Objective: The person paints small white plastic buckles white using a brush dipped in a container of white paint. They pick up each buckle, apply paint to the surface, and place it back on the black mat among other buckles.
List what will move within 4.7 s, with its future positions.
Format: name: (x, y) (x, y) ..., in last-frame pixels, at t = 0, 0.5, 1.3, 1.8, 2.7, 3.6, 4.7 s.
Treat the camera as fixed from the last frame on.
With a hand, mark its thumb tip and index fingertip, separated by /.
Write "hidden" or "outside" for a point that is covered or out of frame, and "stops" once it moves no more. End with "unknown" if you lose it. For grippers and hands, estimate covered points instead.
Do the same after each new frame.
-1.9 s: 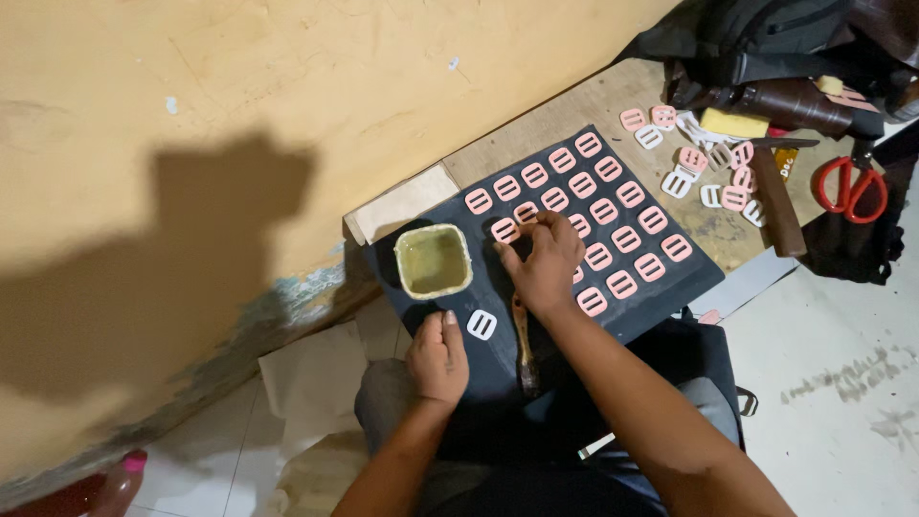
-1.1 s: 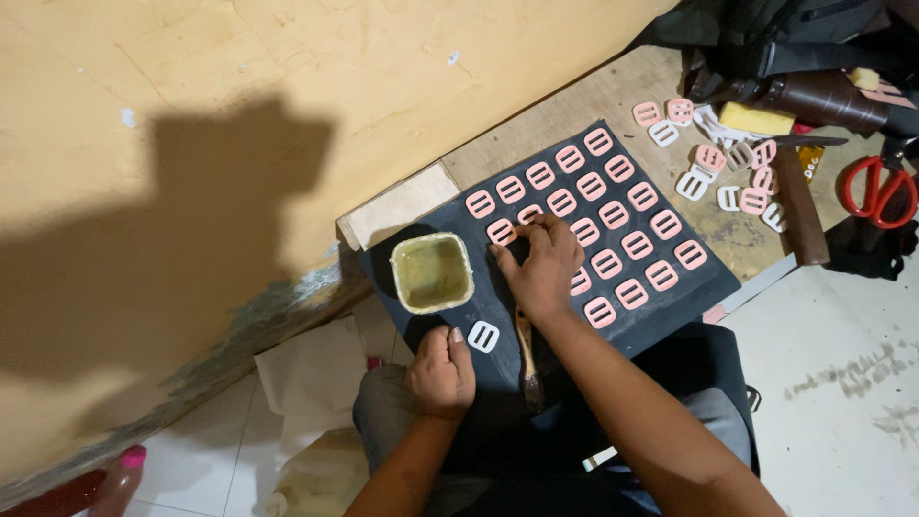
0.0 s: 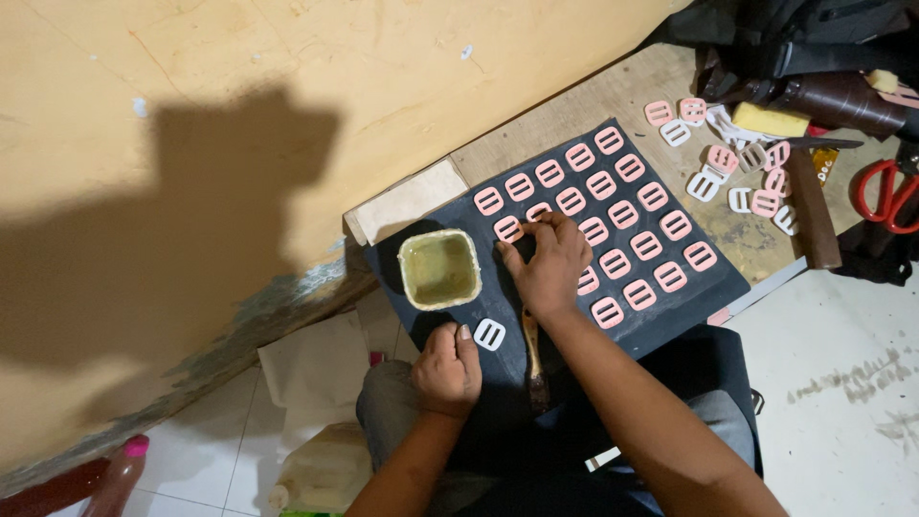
pink and white plastic buckle: (490, 335) (490, 335) (490, 335) (509, 334) (526, 366) (537, 268) (534, 266)
left hand: (466, 329)/(460, 329) (467, 328)/(460, 328) (466, 323)/(459, 320) (474, 318)/(465, 321) (516, 340)/(518, 322) (496, 323)/(489, 313) (528, 277)/(517, 242)
right hand: (501, 249)/(525, 227) (502, 247)/(525, 229) (496, 319)/(499, 289) (518, 340)/(517, 331) (540, 397)/(536, 350) (531, 287)/(551, 265) (567, 317)/(579, 291)

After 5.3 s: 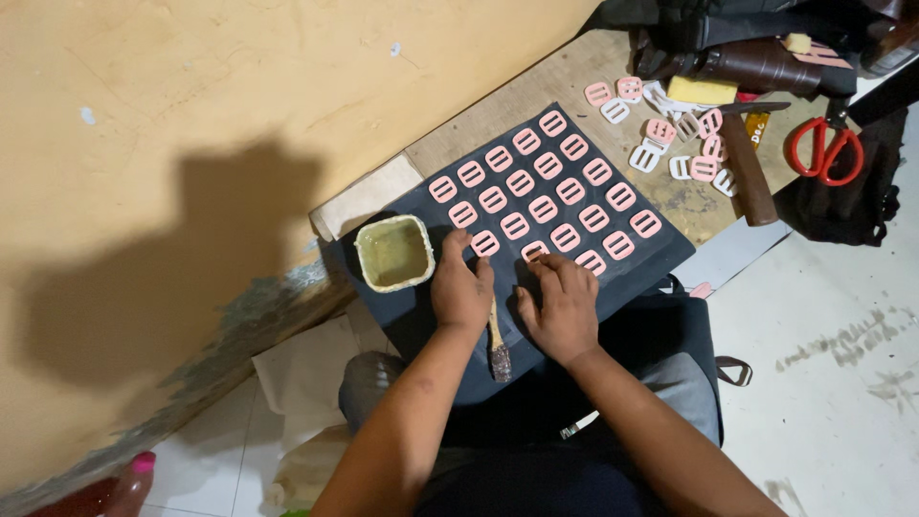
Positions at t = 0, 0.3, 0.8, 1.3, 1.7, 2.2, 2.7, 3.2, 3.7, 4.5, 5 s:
square plastic container: (395, 253) (395, 253) (395, 253) (395, 253) (395, 253) (395, 253) (396, 251) (572, 195) stops
pink and white plastic buckle: (645, 158) (645, 158) (645, 158) (645, 158) (645, 158) (645, 158) (645, 158) (645, 158) (637, 163) (626, 171) (617, 172)
left hand: (486, 257)/(462, 230) (486, 255)/(462, 230) (486, 257)/(466, 233) (486, 256)/(482, 239) (483, 272)/(471, 231) (449, 314)/(439, 306) (454, 313)/(443, 307) (453, 317)/(442, 312) (448, 322)/(440, 317) stops
right hand: (520, 293)/(532, 263) (520, 295)/(531, 264) (519, 295)/(530, 265) (522, 293)/(516, 264) (499, 272)/(481, 243) (438, 299)/(449, 227) (416, 283)/(413, 207) (557, 229)/(618, 167) (624, 145)/(628, 121) (618, 163)/(624, 147) (620, 169)/(595, 153)

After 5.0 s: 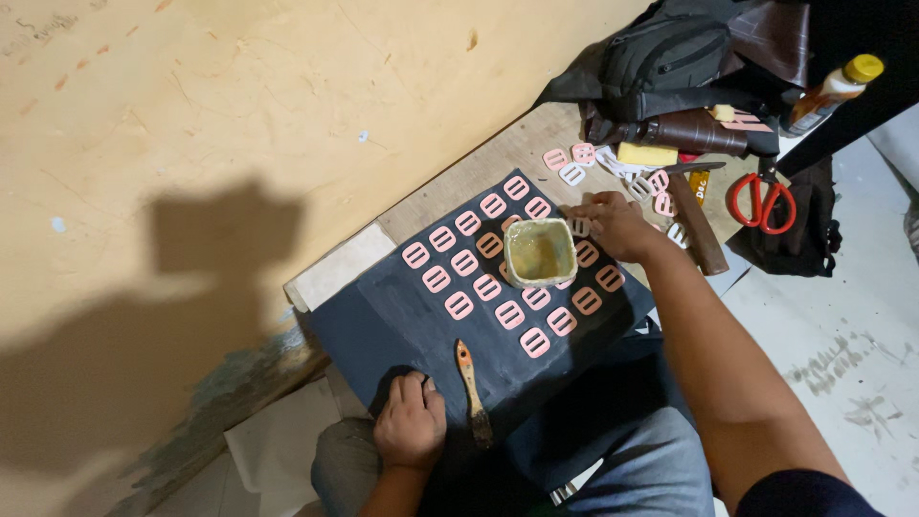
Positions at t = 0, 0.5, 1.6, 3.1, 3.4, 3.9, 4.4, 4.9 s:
wooden-handled paintbrush: (472, 392) (472, 392) (472, 392) (472, 392) (472, 392) (472, 392) (476, 377) (547, 302)
pink and white plastic buckle: (580, 225) (615, 222) (501, 341) stops
pink and white plastic buckle: hidden hidden (646, 239) (628, 232) (548, 335) (538, 334) stops
left hand: (429, 383)/(420, 380) (433, 380)/(423, 375) (428, 359)/(420, 357) (432, 360)/(425, 356) (428, 354)/(420, 348) (431, 355)/(414, 340) (423, 385)/(427, 370) (416, 389)/(413, 371)
right hand: (582, 222)/(558, 209) (615, 217)/(606, 209) (640, 233)/(648, 216) (627, 230)/(640, 222) (555, 329)/(558, 319) (550, 328)/(562, 313) (476, 382)/(496, 342) (527, 305)/(526, 297)

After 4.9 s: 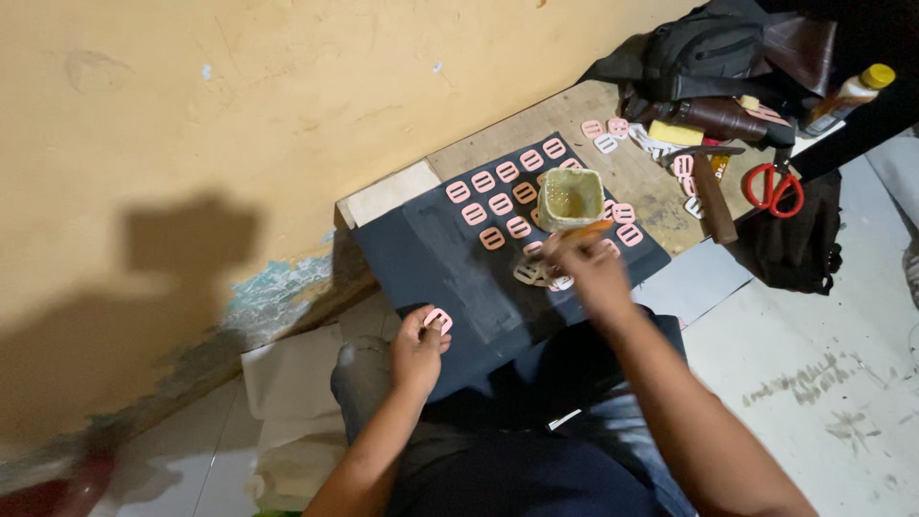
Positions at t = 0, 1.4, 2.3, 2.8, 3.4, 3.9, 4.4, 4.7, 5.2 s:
wooden-handled paintbrush: (572, 241) (646, 165) (412, 190) (410, 206) (482, 309) (580, 184) (580, 193) (629, 159) (431, 211)
pink and white plastic buckle: (438, 322) (444, 321) (426, 317) (426, 314) (423, 312) (400, 330) (400, 325) (399, 323) hidden
left hand: (438, 315)/(435, 303) (444, 321)/(442, 305) (425, 318)/(422, 299) (425, 316)/(421, 295) (420, 310)/(416, 291) (390, 318)/(404, 309) (408, 309)/(410, 308) (399, 309)/(400, 302) (394, 263)/(389, 264)
right hand: (553, 245)/(551, 242) (639, 162)/(645, 159) (398, 180)/(408, 181) (402, 215)/(403, 201) (492, 321)/(486, 306) (573, 179)/(579, 172) (571, 188)/(581, 185) (629, 151)/(633, 148) (427, 195)/(431, 200)

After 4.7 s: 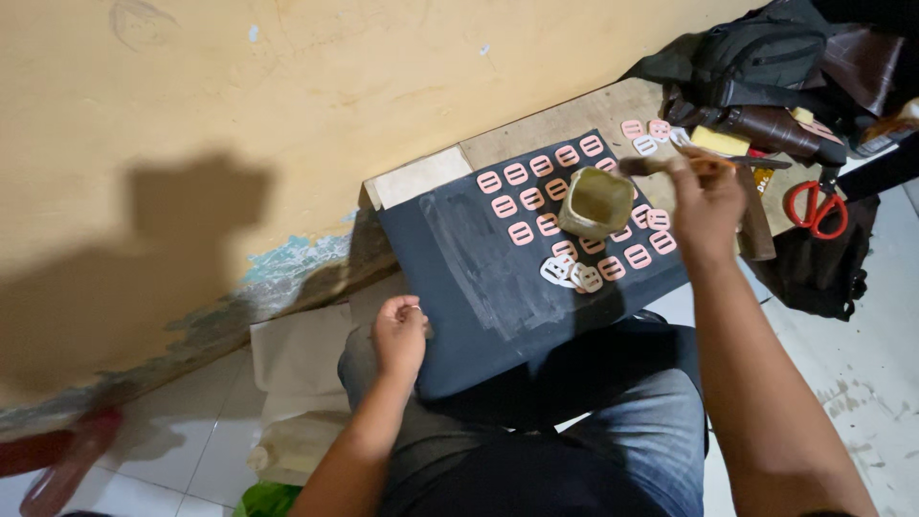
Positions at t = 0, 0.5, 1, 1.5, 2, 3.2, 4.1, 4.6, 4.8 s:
wooden-handled paintbrush: (675, 165) (468, 201) (429, 183) (435, 222) (444, 186) (495, 332) (519, 323) (472, 233) (501, 279)
pink and white plastic buckle: (416, 312) hidden hidden hidden hidden hidden hidden (427, 337) hidden
left hand: (417, 298)/(419, 290) (416, 250)/(410, 250) (413, 250)/(413, 252) (409, 245)/(415, 250) (414, 264)/(422, 289) (438, 305)/(441, 318) (444, 332)/(445, 332) stops
right hand: (674, 157)/(679, 154) (459, 185)/(462, 190) (408, 171)/(419, 167) (427, 230)/(428, 227) (426, 181)/(433, 185) (495, 340)/(489, 332) (516, 334)/(505, 317) (465, 241)/(452, 224) (503, 288)/(489, 279)

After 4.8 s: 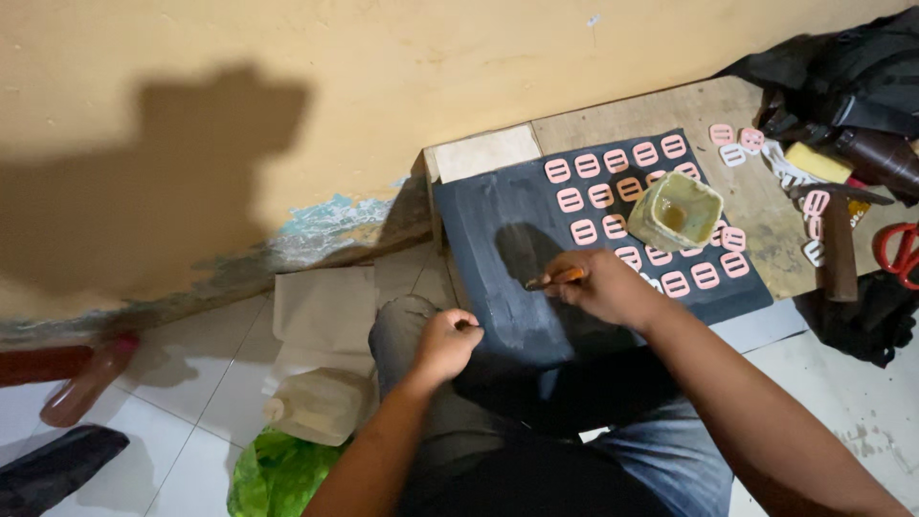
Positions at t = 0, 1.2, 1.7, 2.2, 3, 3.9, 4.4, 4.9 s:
wooden-handled paintbrush: (554, 279) (509, 272) (532, 331) (542, 346) (587, 319) (628, 335) (631, 341) (738, 283)
left hand: (485, 326)/(481, 321) (486, 319)/(485, 314) (483, 315)/(480, 310) (482, 330)/(474, 314) (476, 336)/(466, 318) (457, 331)/(442, 316) (455, 336)/(445, 320) (442, 316)/(439, 298)
right hand: (555, 288)/(541, 277) (511, 279)/(501, 271) (546, 341)/(529, 329) (541, 361)/(532, 348) (571, 327)/(570, 321) (610, 340)/(613, 328) (617, 338)/(617, 330) (739, 269)/(732, 271)

